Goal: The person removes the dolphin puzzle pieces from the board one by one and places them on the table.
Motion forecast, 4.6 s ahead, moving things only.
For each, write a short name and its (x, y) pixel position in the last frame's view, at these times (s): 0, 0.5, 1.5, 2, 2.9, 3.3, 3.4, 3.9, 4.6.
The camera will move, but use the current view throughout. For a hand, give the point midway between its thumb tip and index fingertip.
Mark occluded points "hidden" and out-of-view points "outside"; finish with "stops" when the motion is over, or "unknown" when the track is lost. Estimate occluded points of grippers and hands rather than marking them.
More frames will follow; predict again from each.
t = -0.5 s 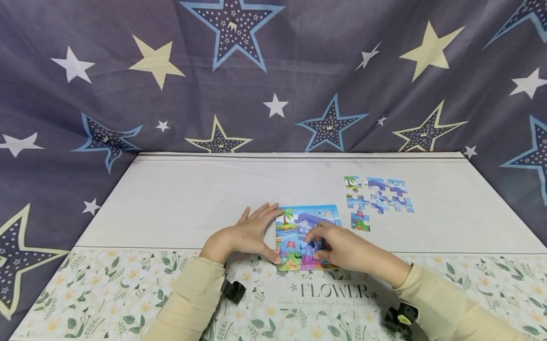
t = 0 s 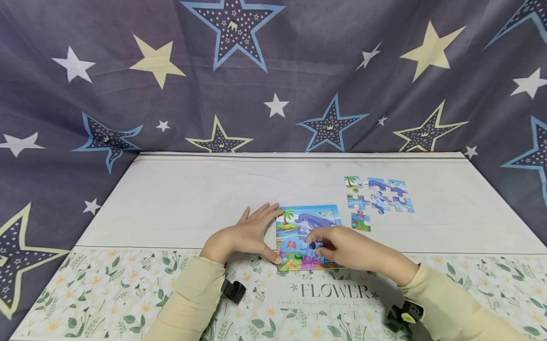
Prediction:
puzzle piece with pink coral: (313, 254) (318, 250) (339, 239) (359, 231) (384, 224) stops
right hand: (306, 247) (312, 244) (335, 230) (352, 224) (378, 218) stops

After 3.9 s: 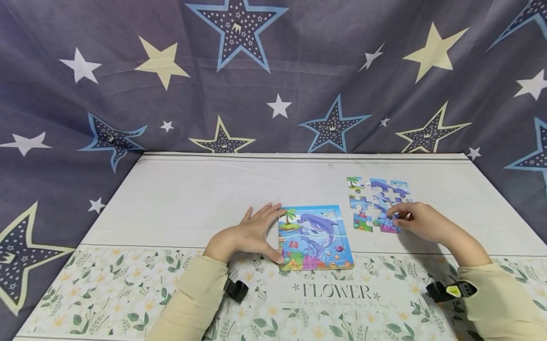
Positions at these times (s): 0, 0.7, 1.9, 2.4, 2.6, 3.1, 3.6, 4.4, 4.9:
blue puzzle piece with small fish: (341, 254) (341, 254) (341, 254) (341, 254) (340, 253) (338, 252) (337, 251) (342, 246) (359, 240)
right hand: (382, 218) (381, 217) (339, 232) (328, 244) (326, 247) (327, 247) (328, 246) (342, 237) (357, 226)

